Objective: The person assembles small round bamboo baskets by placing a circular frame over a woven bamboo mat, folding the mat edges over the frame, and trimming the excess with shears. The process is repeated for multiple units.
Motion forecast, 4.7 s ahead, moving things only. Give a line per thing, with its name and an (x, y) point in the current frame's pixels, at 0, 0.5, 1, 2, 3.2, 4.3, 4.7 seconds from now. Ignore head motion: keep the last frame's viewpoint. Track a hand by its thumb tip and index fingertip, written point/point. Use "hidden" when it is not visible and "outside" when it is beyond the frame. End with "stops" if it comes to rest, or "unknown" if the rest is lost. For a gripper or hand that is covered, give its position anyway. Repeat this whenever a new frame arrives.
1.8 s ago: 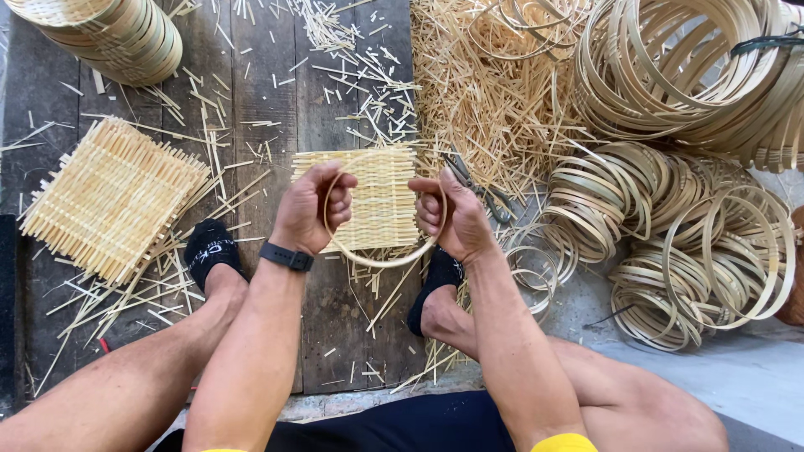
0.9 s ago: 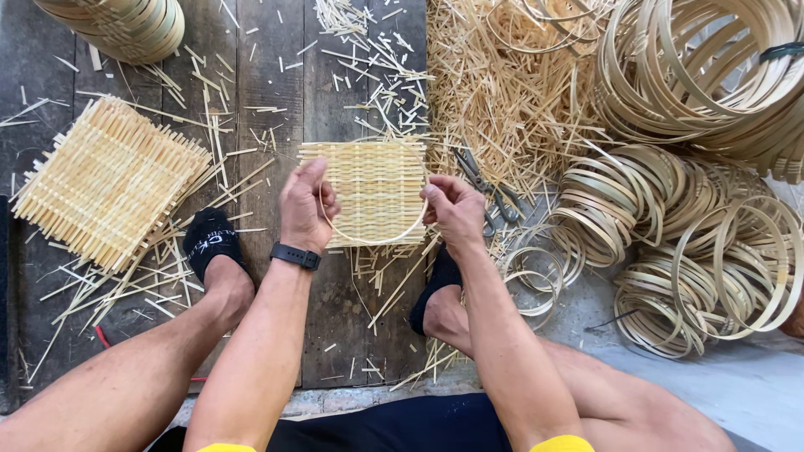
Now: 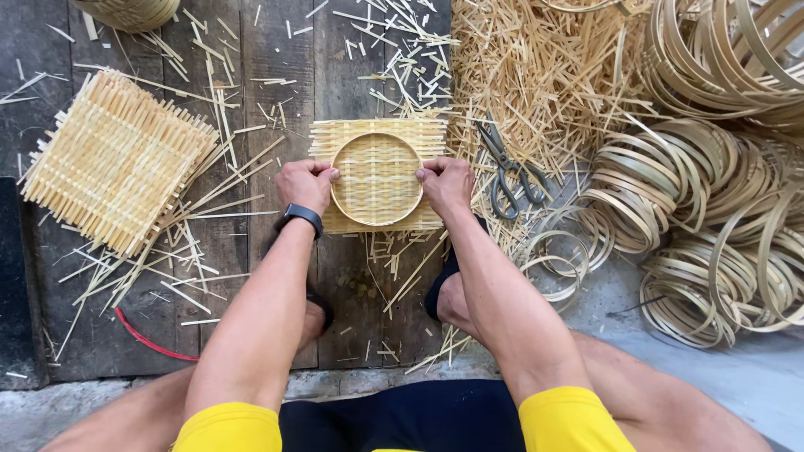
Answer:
thin bamboo ring: (376, 180) (377, 181) (369, 175) (379, 176) (379, 185) (380, 186) (398, 161)
woven bamboo mat: (378, 176) (378, 176) (370, 167) (379, 178) (379, 188) (390, 179) (403, 161)
round wooden mold with block handle: hidden hidden hidden hidden hidden (378, 185) (400, 164)
left hand: (333, 170)/(327, 165) (331, 174)/(329, 170) (351, 142)/(350, 131) (376, 124)/(375, 129) (338, 158)/(338, 168) (371, 215)/(354, 179) (422, 203)/(407, 139)
right hand: (420, 172)/(424, 165) (421, 174)/(425, 170) (373, 219)/(383, 145) (391, 129)/(384, 127) (345, 135)/(368, 142) (502, 214)/(527, 192) (494, 218)/(499, 211)

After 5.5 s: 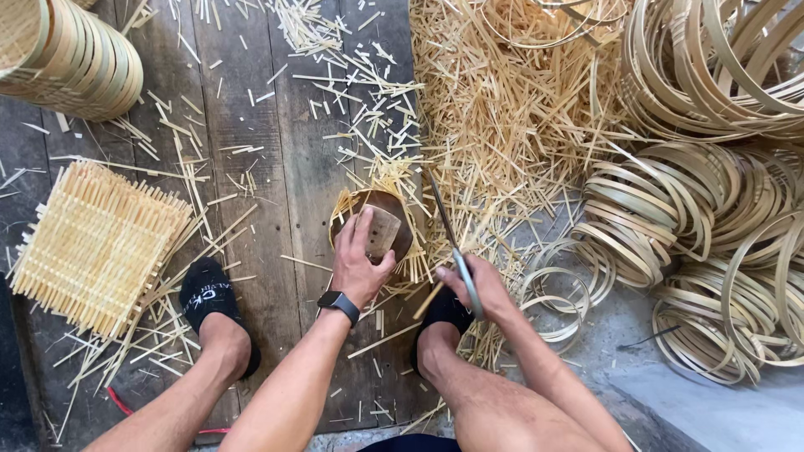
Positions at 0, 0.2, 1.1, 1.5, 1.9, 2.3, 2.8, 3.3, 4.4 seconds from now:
thin bamboo ring: (372, 230) (383, 231) (390, 236) (395, 237) (393, 241) (381, 236) (385, 238) (386, 235) (386, 242)
woven bamboo mat: (374, 229) (384, 230) (389, 236) (392, 235) (390, 238) (378, 233) (383, 235) (386, 233) hidden
round wooden mold with block handle: (376, 231) (387, 231) (395, 238) (399, 239) (397, 243) (383, 236) (389, 238) (390, 235) (391, 244)
metal shears: (455, 251) (454, 241) (449, 225) (450, 221) (451, 224) (453, 225) (451, 223) (442, 218) (447, 222)
left hand: (391, 253)/(359, 207) (408, 254)/(370, 207) (384, 266)/(407, 221) (409, 262)/(386, 212) (397, 275)/(397, 219) (405, 254)/(361, 208) (392, 263)/(388, 208) (410, 257)/(390, 206) (382, 277)/(412, 241)
right hand: (441, 272)/(459, 278) (460, 260)/(485, 243) (470, 239)/(478, 223) (465, 237)/(479, 218) (468, 234)/(483, 221) (466, 240)/(486, 218) (463, 238)/(479, 221) (457, 232)/(474, 217) (469, 230)/(476, 227)

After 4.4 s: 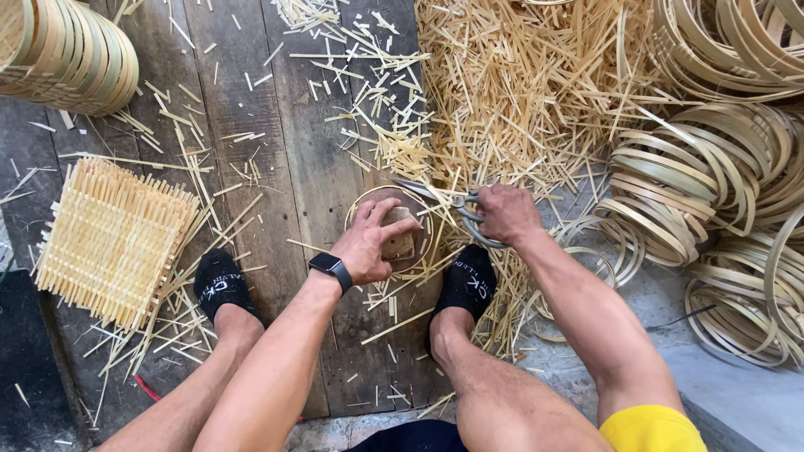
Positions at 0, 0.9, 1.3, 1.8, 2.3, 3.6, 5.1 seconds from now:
thin bamboo ring: (389, 229) (413, 246) (402, 235) (389, 251) (375, 242) (394, 215) (369, 224)
round wooden mold with block handle: (394, 231) (408, 262) (401, 245) (389, 250) (375, 242) (400, 230) (455, 255)
metal shears: (457, 203) (520, 185) stops
left hand: (387, 265)/(416, 227) (399, 225)/(398, 214) (378, 210)/(377, 207) (360, 255)/(362, 253) (367, 269)/(373, 266) (373, 200)/(373, 196) (333, 240)/(330, 236)
right hand: (480, 211)/(487, 208) (438, 238)/(438, 229) (433, 239)/(435, 234) (423, 240)/(427, 242) (413, 252)/(415, 258) (391, 234)/(408, 222) (472, 257)/(456, 245)

